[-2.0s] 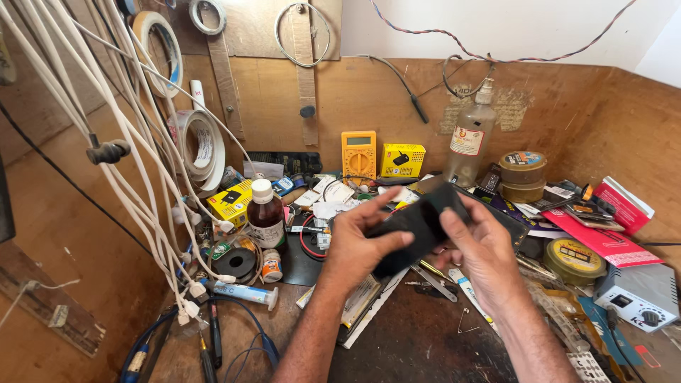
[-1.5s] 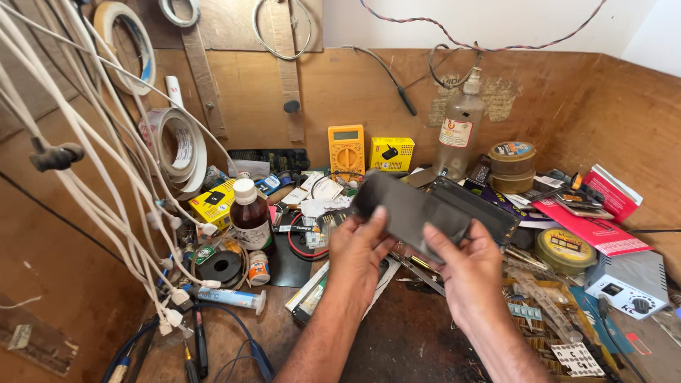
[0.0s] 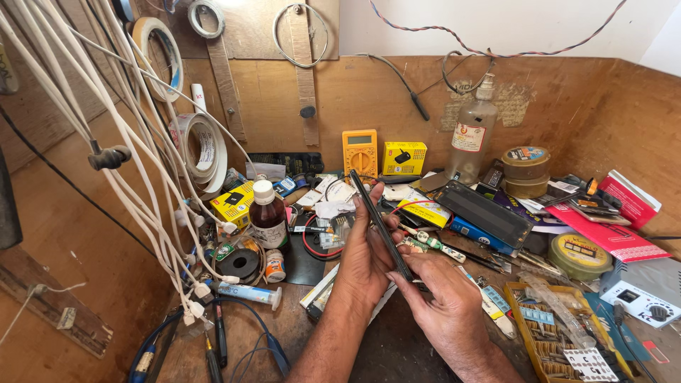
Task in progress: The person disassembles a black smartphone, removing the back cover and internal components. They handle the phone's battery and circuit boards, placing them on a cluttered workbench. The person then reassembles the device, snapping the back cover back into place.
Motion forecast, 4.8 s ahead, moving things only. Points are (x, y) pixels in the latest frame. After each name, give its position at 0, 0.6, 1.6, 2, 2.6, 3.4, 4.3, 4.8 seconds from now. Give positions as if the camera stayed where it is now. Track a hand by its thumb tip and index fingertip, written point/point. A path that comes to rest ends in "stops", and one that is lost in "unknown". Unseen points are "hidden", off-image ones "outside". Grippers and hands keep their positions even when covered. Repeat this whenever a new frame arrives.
black smartphone: (381, 227) (387, 224) (367, 216) (361, 215) stops
metal safety pin: hidden hidden (428, 253) (402, 247) (397, 248) (398, 248) (396, 253) (395, 253)
left hand: (356, 199)/(380, 185) (371, 199)/(389, 198) (363, 192)/(366, 186) (359, 190)/(362, 185) (358, 190)/(364, 185) (359, 193)/(358, 187) (347, 191)/(351, 183) (348, 192)/(351, 182)
right hand: (393, 280)/(405, 258) (458, 314)/(461, 304) (446, 258)/(440, 252) (423, 243)/(423, 234) (412, 251)/(412, 243) (412, 252)/(414, 243) (412, 254)/(412, 250) (409, 257)/(410, 251)

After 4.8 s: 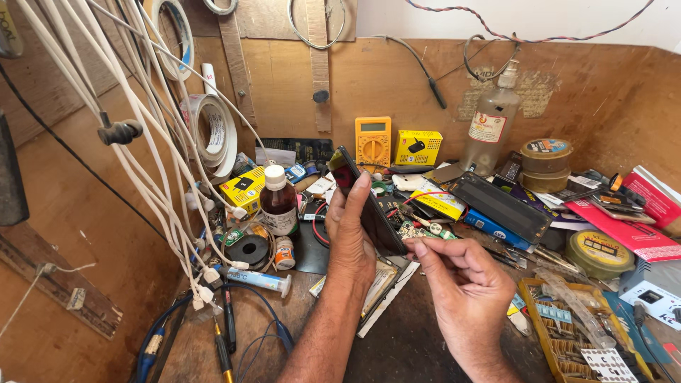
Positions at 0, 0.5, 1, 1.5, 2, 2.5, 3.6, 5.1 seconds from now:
black smartphone: (368, 203) (367, 202) (364, 201) (348, 198) (355, 192) (358, 194) (355, 187) (388, 208)
left hand: (361, 181)/(364, 171) (368, 182)/(364, 168) (363, 178)/(362, 174) (363, 182)/(342, 178) (373, 182)/(357, 165) (374, 185)/(358, 166) (377, 182)/(345, 164) (416, 209)/(369, 173)
right hand: (422, 250)/(424, 244) (422, 248)/(424, 241) (422, 245)/(424, 241) (406, 215)/(405, 211) (400, 223)/(399, 219) (404, 224)/(402, 222) (459, 248)/(457, 244) (423, 250)/(424, 250)

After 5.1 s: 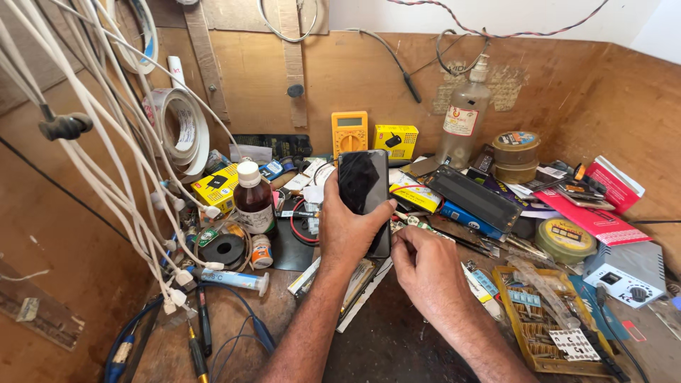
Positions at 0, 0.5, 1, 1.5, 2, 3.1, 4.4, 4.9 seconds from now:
left hand: (391, 203)/(344, 168) (392, 206)/(341, 169) (394, 209)/(347, 174) (385, 200)/(344, 171) (390, 200)/(348, 173) (377, 189)/(366, 174) (378, 195)/(362, 173) (378, 190)/(361, 175)
right hand: (399, 243)/(400, 243) (395, 245)/(405, 251) (407, 245)/(404, 254) (441, 257)/(439, 264) (472, 274)/(476, 289) (395, 248)/(387, 243) (385, 241)/(383, 242) (387, 238)/(382, 236)

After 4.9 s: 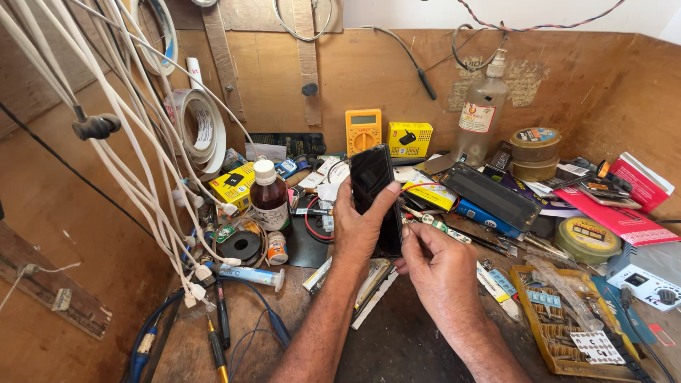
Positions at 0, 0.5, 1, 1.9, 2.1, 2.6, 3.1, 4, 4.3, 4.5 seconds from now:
black smartphone: (377, 201) (370, 206) (377, 211) (398, 217) (401, 219) (411, 217) (420, 218) (424, 218) (427, 220) (430, 221)
left hand: (395, 187)/(378, 172) (365, 177)/(365, 177) (378, 180)/(370, 184) (427, 202)/(392, 193) (432, 208)/(395, 193) (444, 230)/(405, 183) (450, 243)/(418, 181) (451, 245)/(419, 183) (455, 248)/(423, 181) (457, 252)/(423, 187)
right hand: (404, 235)/(399, 234) (398, 223)/(399, 222) (403, 199)/(400, 204) (433, 178)/(423, 168) (440, 180)/(429, 173) (463, 188)/(448, 181) (472, 198)/(455, 188) (465, 196)/(449, 186) (463, 191)/(447, 177) (462, 192)/(446, 179)

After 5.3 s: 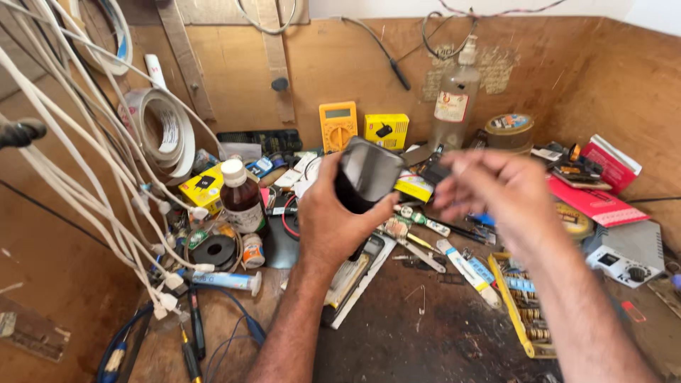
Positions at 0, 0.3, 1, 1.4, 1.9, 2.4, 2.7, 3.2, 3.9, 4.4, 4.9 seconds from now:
black smartphone: (364, 183) (328, 175) (311, 183) (310, 182) (320, 183) (347, 191) (348, 193) (352, 191) (360, 203) (354, 199) (352, 201)
flat pry blade with blue and white sleeve: (468, 272) (468, 272) (468, 272) (460, 275) (443, 213) (389, 189) (382, 191) (382, 197) (402, 167) (373, 183) (375, 197)
left hand: (397, 198)/(348, 153) (357, 179)/(308, 153) (338, 187)/(291, 148) (337, 190)/(289, 149) (344, 196)/(301, 153) (359, 213)/(339, 163) (362, 216)/(342, 165) (366, 215)/(349, 164) (370, 227)/(355, 171) (363, 223)/(350, 163) (361, 226)/(352, 167)
right hand: (459, 168)/(445, 163) (445, 213)/(438, 206) (446, 253)/(456, 250) (443, 265)/(460, 260) (446, 214)/(446, 197) (390, 194)/(390, 180) (382, 196)/(382, 182) (383, 197)/(385, 184) (400, 168)/(401, 163) (380, 190)/(381, 182) (376, 193)/(378, 182)

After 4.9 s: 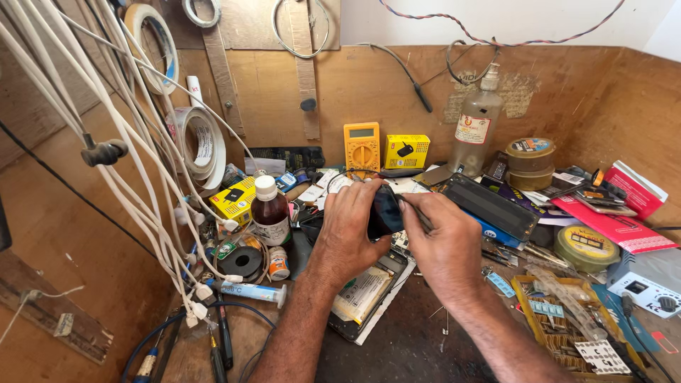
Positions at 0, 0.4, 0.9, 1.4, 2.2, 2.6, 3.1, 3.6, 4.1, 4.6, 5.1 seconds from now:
black smartphone: (379, 214) (371, 214) (356, 223) (349, 227) (353, 218) (354, 213) (378, 191) (362, 202) (353, 214) stops
flat pry blade with blue and white sleeve: (415, 211) (408, 207) (396, 189) (387, 186) (412, 204) (420, 209) (415, 221) (411, 235) (406, 244) (404, 247) (402, 251)
left hand: (386, 238)/(380, 181) (386, 240)/(380, 181) (387, 244)/(382, 183) (382, 249)/(383, 187) (374, 241)/(390, 179) (383, 237)/(384, 161) (404, 222)/(339, 140) (345, 172)/(360, 179) (341, 181)/(332, 183) (343, 183)/(331, 186) (341, 183)/(315, 171)
right hand: (404, 206)/(406, 196) (400, 201)/(403, 198) (398, 196)/(402, 195) (400, 201)/(400, 196) (410, 202)/(413, 194) (386, 220)/(403, 204) (395, 191)/(405, 192) (376, 222)/(387, 224) (387, 228)/(386, 208) (387, 230)/(385, 210) (385, 237)/(385, 224)

